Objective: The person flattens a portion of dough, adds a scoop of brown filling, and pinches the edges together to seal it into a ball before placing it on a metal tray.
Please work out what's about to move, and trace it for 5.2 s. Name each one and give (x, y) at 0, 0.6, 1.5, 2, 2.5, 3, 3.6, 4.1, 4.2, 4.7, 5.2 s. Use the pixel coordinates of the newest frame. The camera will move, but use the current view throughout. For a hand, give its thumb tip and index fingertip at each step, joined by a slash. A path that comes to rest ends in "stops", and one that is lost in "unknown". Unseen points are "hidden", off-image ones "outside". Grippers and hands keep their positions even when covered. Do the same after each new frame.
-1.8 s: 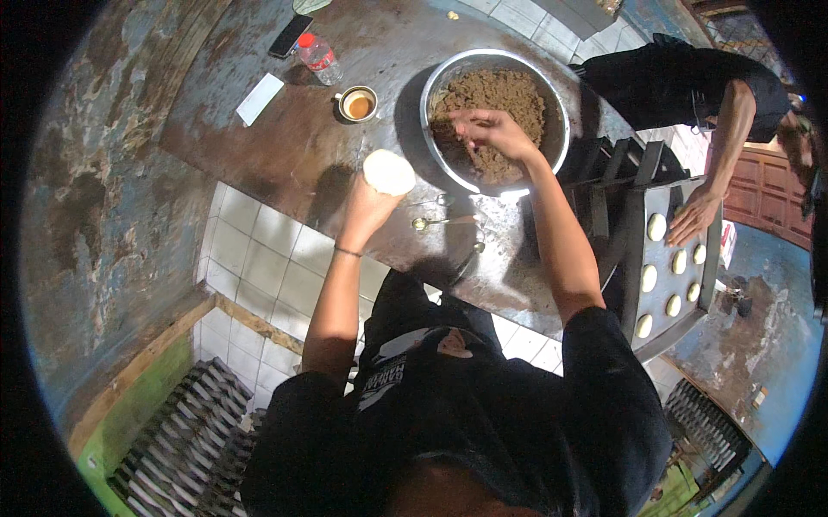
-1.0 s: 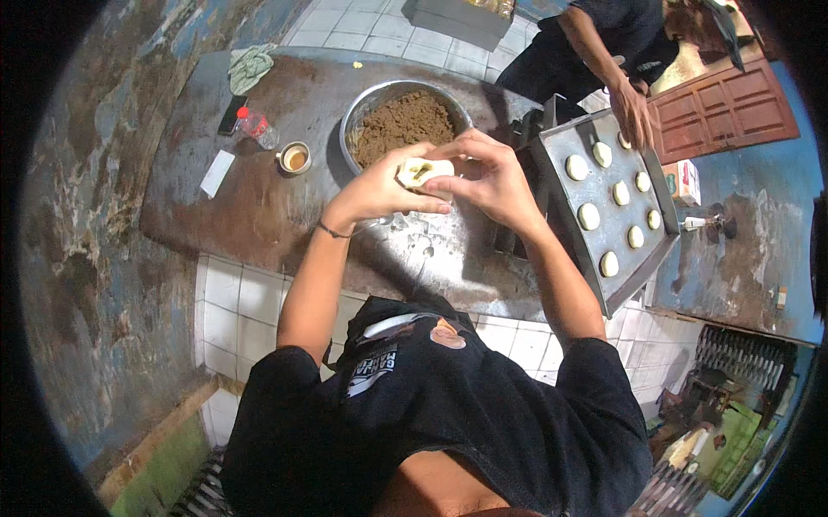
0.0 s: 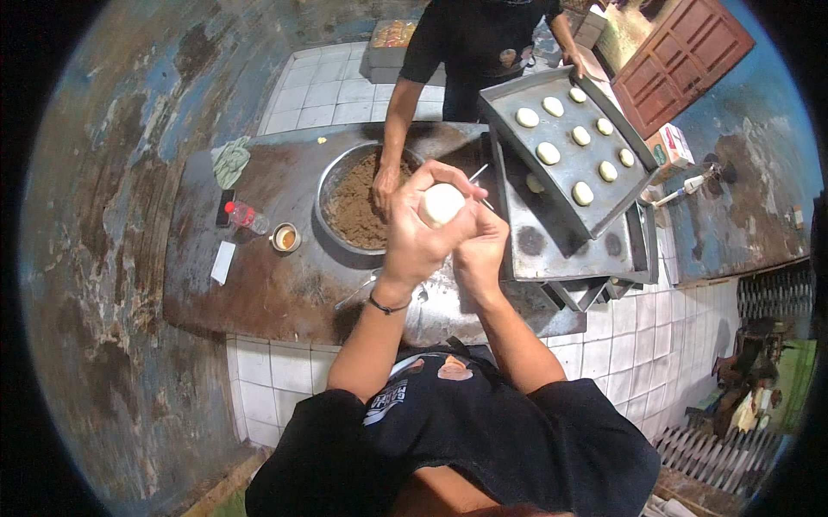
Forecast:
pale dough ball: (442, 203) (522, 211) (531, 244) stops
pale dough ball: (536, 182) (536, 182) (536, 182) (535, 186) (535, 189) (463, 195) (325, 271) (300, 307) (302, 300) (336, 237) (357, 244)
left hand: (477, 206)/(468, 186) (538, 218)/(522, 178) (499, 261)/(474, 227) (504, 244)/(484, 216) (517, 190)/(508, 178) (429, 161)/(454, 179) (338, 273)/(335, 265) (316, 309)/(309, 300) (320, 301)/(314, 293) (354, 245)/(350, 240) (372, 250)/(366, 244)
right hand: (446, 213)/(444, 205) (549, 255)/(541, 232) (523, 237)/(510, 213) (515, 198)/(516, 187) (535, 191)/(527, 184) (469, 172)/(463, 184) (353, 226)/(347, 206) (360, 225)/(355, 217) (357, 218)/(354, 211) (372, 197)/(366, 187) (403, 236)/(407, 229)

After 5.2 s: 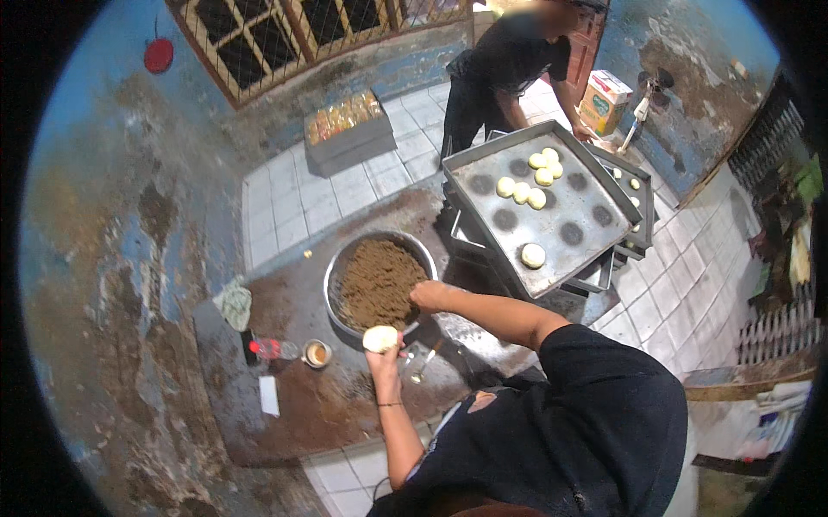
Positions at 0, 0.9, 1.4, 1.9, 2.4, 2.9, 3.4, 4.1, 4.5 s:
pale dough ball: (380, 339) (423, 322) (531, 281) (566, 238) (559, 207) (609, 201) (570, 217) (566, 233) (566, 234)
left hand: (396, 337)/(388, 334) (446, 327)/(433, 312) (530, 302)/(516, 280) (564, 241)/(553, 232) (563, 195)/(553, 189) (621, 194)/(595, 166) (571, 228)/(544, 206) (532, 256)/(514, 246) (535, 257)/(519, 247)
right hand: (417, 310)/(418, 303) (451, 322)/(434, 318) (551, 302)/(520, 264) (581, 259)/(562, 214) (563, 217)/(547, 210) (601, 208)/(587, 203) (574, 224)/(562, 211) (562, 234)/(539, 216) (538, 209)/(522, 200)

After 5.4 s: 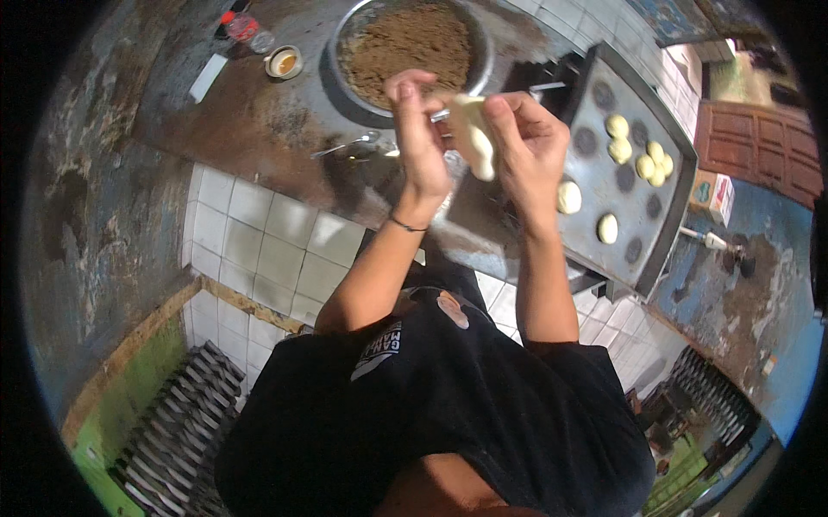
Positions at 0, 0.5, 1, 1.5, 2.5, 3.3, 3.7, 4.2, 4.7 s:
pale dough ball: (474, 134) (301, 144) (262, 149) (316, 110) (377, 102) (387, 120) (396, 114) (451, 136) (592, 194)
left hand: (439, 90)/(445, 89) (314, 147)/(301, 134) (281, 147)/(271, 139) (332, 121)/(328, 109) (403, 124)/(398, 98) (405, 148)/(403, 128) (405, 140)/(411, 111) (435, 124)/(458, 117) (589, 187)/(585, 162)
right hand: (483, 108)/(475, 111) (365, 75)/(371, 61) (376, 59)/(377, 57) (393, 112)/(401, 106) (406, 124)/(384, 98) (382, 160)/(385, 82) (407, 128)/(415, 102) (458, 154)/(464, 117) (597, 218)/(614, 182)

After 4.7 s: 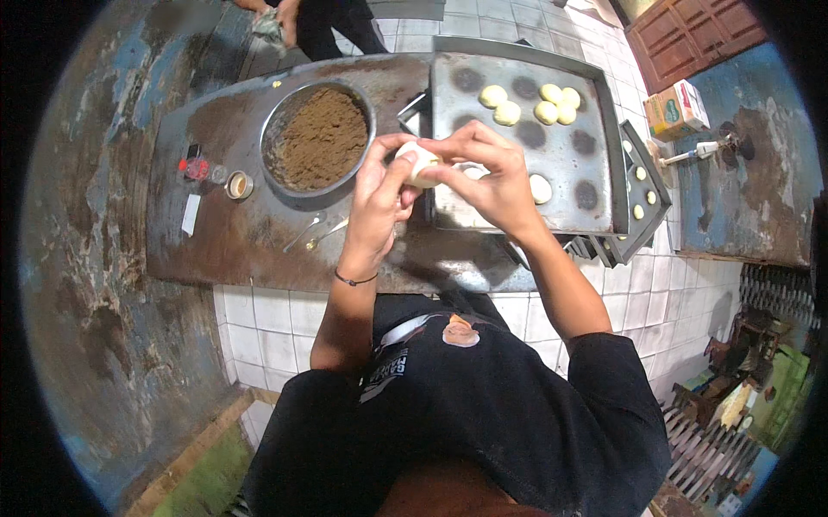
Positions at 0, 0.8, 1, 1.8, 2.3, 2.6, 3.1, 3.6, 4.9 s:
pale dough ball: (418, 163) (552, 166) (580, 192) (596, 195) (588, 193) stops
pale dough ball: (507, 112) (507, 112) (507, 112) (507, 112) (507, 112) (507, 112) (502, 111) (372, 155) (248, 247)
left hand: (410, 159)/(412, 143) (601, 181)/(585, 128) (619, 200)/(603, 141) (576, 199)/(573, 147) (502, 193)/(495, 166) (501, 195)/(498, 177) (487, 177)/(479, 162) (339, 134)/(380, 160) (260, 244)/(257, 237)
right hand: (429, 178)/(424, 141) (554, 186)/(546, 170) (576, 187)/(564, 164) (592, 204)/(590, 184) (605, 161)/(586, 146) (567, 184)/(563, 153) (508, 123)/(500, 108) (378, 151)/(384, 150) (308, 167)/(310, 164)

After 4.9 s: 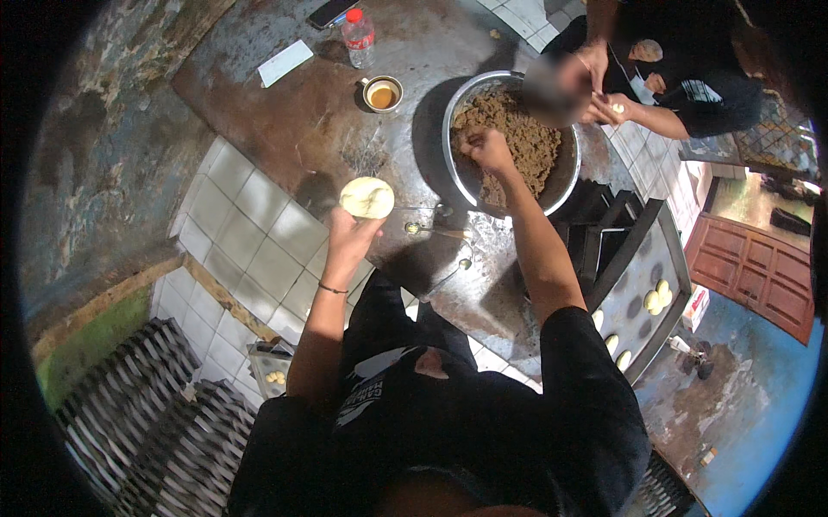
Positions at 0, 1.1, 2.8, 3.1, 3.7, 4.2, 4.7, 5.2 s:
pale dough ball: (366, 198) (407, 198) (602, 307) (637, 346) (651, 370) (637, 296) (617, 274) (622, 278)
left hand: (387, 209)/(383, 192) (424, 211)/(424, 199) (599, 320)/(602, 305) (640, 335)/(639, 320) (655, 384)/(671, 356) (623, 307)/(639, 271) (602, 295)/(598, 263) (596, 289)/(597, 265)
right hand: (463, 148)/(466, 145) (492, 199)/(494, 187) (602, 335)/(630, 296) (640, 344)/(639, 331) (634, 376)/(634, 363) (632, 302)/(638, 287) (628, 269)/(620, 241) (652, 277)/(655, 255)

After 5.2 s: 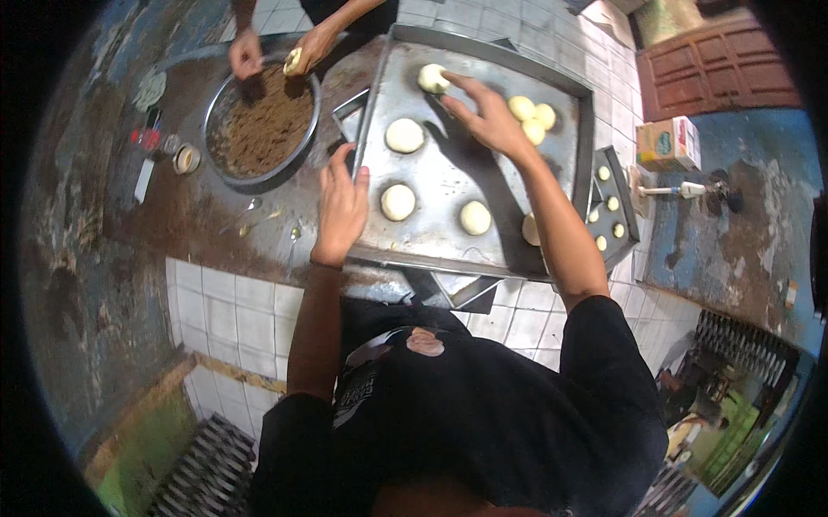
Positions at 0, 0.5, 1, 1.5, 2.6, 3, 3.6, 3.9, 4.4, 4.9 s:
pale dough ball: (532, 131) (527, 144) (301, 174) (228, 214) (208, 191) (231, 207) (372, 339) (395, 361) (342, 414) (238, 396)
left hand: (366, 170)/(351, 146) (366, 166)/(355, 143) (278, 139)/(312, 164) (249, 226)/(234, 195) (226, 198)/(226, 189) (255, 215)/(252, 200) (396, 348)/(388, 329) (410, 370)/(410, 344) (372, 403)/(370, 382) (260, 408)/(261, 368)
right hand: (454, 104)/(452, 81) (528, 149)/(522, 140) (304, 180)/(317, 165) (219, 158)/(240, 149) (261, 106)/(264, 145) (290, 176)/(269, 199) (442, 353)/(426, 377) (450, 415)/(435, 402) (362, 429)/(348, 421) (252, 394)/(248, 374)

